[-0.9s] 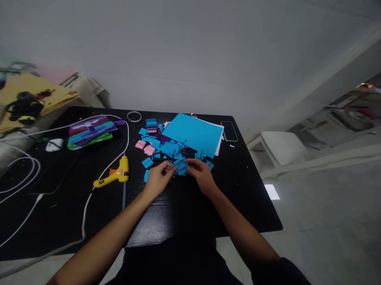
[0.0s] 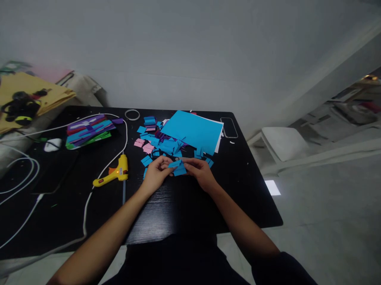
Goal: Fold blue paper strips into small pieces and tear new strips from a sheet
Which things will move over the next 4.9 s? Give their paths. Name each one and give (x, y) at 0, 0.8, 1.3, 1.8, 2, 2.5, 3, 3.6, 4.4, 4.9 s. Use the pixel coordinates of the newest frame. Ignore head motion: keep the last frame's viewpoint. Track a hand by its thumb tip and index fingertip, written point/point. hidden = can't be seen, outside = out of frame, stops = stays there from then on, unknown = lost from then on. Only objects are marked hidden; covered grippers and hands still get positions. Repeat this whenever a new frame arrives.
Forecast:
small folded blue paper piece: (210, 162) (210, 162) (210, 162) (210, 163) (210, 165) (191, 167) (188, 166) (184, 163) hidden hidden
right hand: (183, 165)/(181, 162) (183, 168)/(182, 168) (206, 167)/(210, 159) (215, 163)/(212, 156) (216, 161)/(213, 155) (193, 166)/(192, 159) (191, 164)/(200, 158) (187, 168)/(187, 160) (184, 169)/(183, 165) (186, 171)/(185, 167)

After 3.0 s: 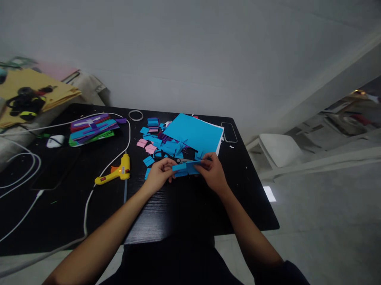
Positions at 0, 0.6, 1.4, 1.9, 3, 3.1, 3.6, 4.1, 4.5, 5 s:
stack of folded blue paper pieces: (179, 167) (178, 166) (179, 169) (182, 171) (180, 169) (179, 167) (180, 169) (182, 175) (182, 175) (186, 181)
small folded blue paper piece: (200, 156) (200, 156) (200, 156) (200, 156) (200, 154) (196, 155) (190, 165) (187, 166) (189, 164) (191, 164)
left hand: (181, 169)/(177, 167) (181, 169)/(175, 166) (181, 172)/(176, 164) (181, 172)/(180, 167) (178, 169)/(176, 167) (177, 168)/(176, 166) (179, 168)/(176, 165) (179, 173)/(178, 171) (180, 173)/(180, 171) (180, 177)/(184, 176)
right hand: (194, 165)/(202, 160) (190, 169)/(190, 162) (187, 170)/(186, 167) (188, 172)/(187, 168) (198, 157)/(198, 145) (195, 161)/(193, 147) (190, 170)/(182, 160) (192, 164)/(187, 164) (195, 160)/(196, 157) (189, 166)/(191, 156)

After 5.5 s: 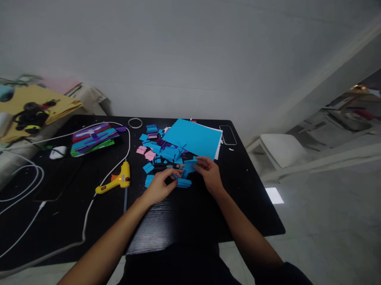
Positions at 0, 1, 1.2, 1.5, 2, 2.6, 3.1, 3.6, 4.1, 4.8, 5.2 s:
stack of folded blue paper pieces: (184, 183) (177, 174) (179, 173) (181, 175) (182, 185) (174, 166) (169, 163) (174, 166) (178, 175) stops
left hand: (178, 181)/(180, 178) (176, 172)/(172, 169) (177, 173)/(172, 170) (180, 175)/(177, 171) (179, 186)/(179, 180) (172, 170)/(171, 168) (168, 166)/(166, 164) (175, 169)/(170, 168) (178, 176)/(176, 173) (178, 176)/(176, 174) (176, 175)/(171, 170)
right hand: (193, 165)/(195, 158) (184, 172)/(184, 168) (183, 176)/(184, 169) (184, 175)/(184, 171) (186, 182)/(185, 179) (188, 172)/(187, 169) (186, 178)/(184, 167) (193, 170)/(191, 161) (188, 172)/(184, 167) (186, 172)/(189, 164) (186, 173)/(184, 166)

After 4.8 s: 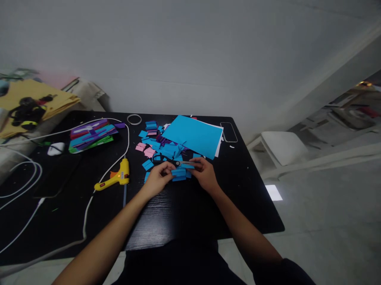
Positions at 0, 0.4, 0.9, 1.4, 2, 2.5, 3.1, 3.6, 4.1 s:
stack of folded blue paper pieces: (179, 173) (177, 172) (176, 174) (163, 165) (158, 159) (170, 164) (174, 169) stops
small folded blue paper piece: (176, 171) (176, 171) (176, 171) (176, 171) (175, 167) (181, 167) (185, 165) hidden hidden
left hand: (177, 174)/(175, 172) (176, 172)/(170, 168) (178, 174)/(174, 170) (164, 168)/(157, 168) (159, 162)/(151, 167) (170, 165)/(167, 164) (175, 170)/(172, 167) stops
right hand: (186, 169)/(189, 162) (186, 170)/(184, 164) (183, 174)/(182, 170) (181, 172)/(180, 170) (181, 168)/(177, 170) (186, 169)/(186, 165) (187, 164)/(186, 160) (183, 169)/(183, 164) (183, 173)/(184, 165)

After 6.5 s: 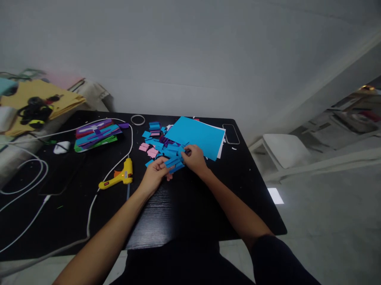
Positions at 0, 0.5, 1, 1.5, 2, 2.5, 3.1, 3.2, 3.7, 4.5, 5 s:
stack of folded blue paper pieces: (173, 163) (172, 163) (177, 169) (177, 171) (179, 179) (175, 170) (171, 164) (170, 163) (174, 165) (177, 174) (174, 178)
small folded blue paper piece: (181, 152) (186, 164) (182, 162) hidden hidden hidden hidden hidden hidden hidden hidden
small folded blue paper piece: hidden hidden (173, 148) (173, 148) (175, 149) (180, 156) (183, 160) (183, 160) (179, 161) hidden hidden
left hand: (176, 165)/(170, 166) (175, 165)/(172, 164) (180, 172)/(171, 168) (179, 172)/(175, 166) (182, 178)/(176, 174) (177, 171)/(174, 166) (173, 164)/(171, 161) (172, 164)/(170, 161) (176, 168)/(170, 164) (179, 172)/(173, 170) (178, 176)/(171, 171)
right hand: (182, 152)/(182, 151) (190, 163)/(185, 164) (185, 173)/(183, 161) (184, 170)/(181, 168) (178, 153)/(177, 151) (184, 153)/(180, 152) (185, 163)/(187, 162) (185, 166)/(187, 161) (181, 171)/(181, 159) (182, 171)/(184, 169) (175, 160)/(176, 157)

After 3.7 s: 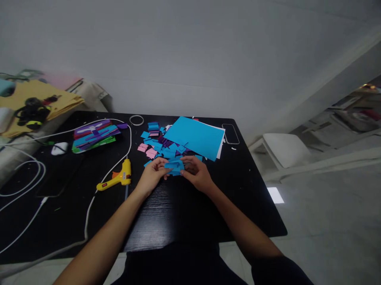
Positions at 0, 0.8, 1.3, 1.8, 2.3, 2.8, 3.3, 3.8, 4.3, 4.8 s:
stack of folded blue paper pieces: (173, 166) (175, 175) (173, 179) (169, 170) (167, 165) (164, 162) (172, 170) (173, 171) (165, 166) (165, 165)
small folded blue paper piece: (170, 154) (170, 154) (170, 154) (174, 156) (180, 163) (182, 167) (178, 166) hidden hidden hidden
small folded blue paper piece: hidden hidden hidden hidden hidden hidden (173, 148) (173, 148) (174, 148) (177, 159)
left hand: (175, 169)/(169, 165) (177, 174)/(172, 171) (177, 177)/(170, 172) (172, 169)/(165, 168) (169, 163)/(164, 162) (168, 162)/(163, 162) (179, 171)/(171, 167) (178, 172)/(175, 167) (169, 167)/(165, 164) (165, 164)/(164, 161)
right hand: (180, 172)/(180, 161) (181, 173)/(183, 170) (175, 161)/(175, 158) (179, 160)/(177, 159) (184, 161)/(183, 167) (182, 170)/(182, 163) (179, 175)/(178, 161) (181, 170)/(178, 168) (176, 151)/(173, 148) (181, 159)/(184, 155)

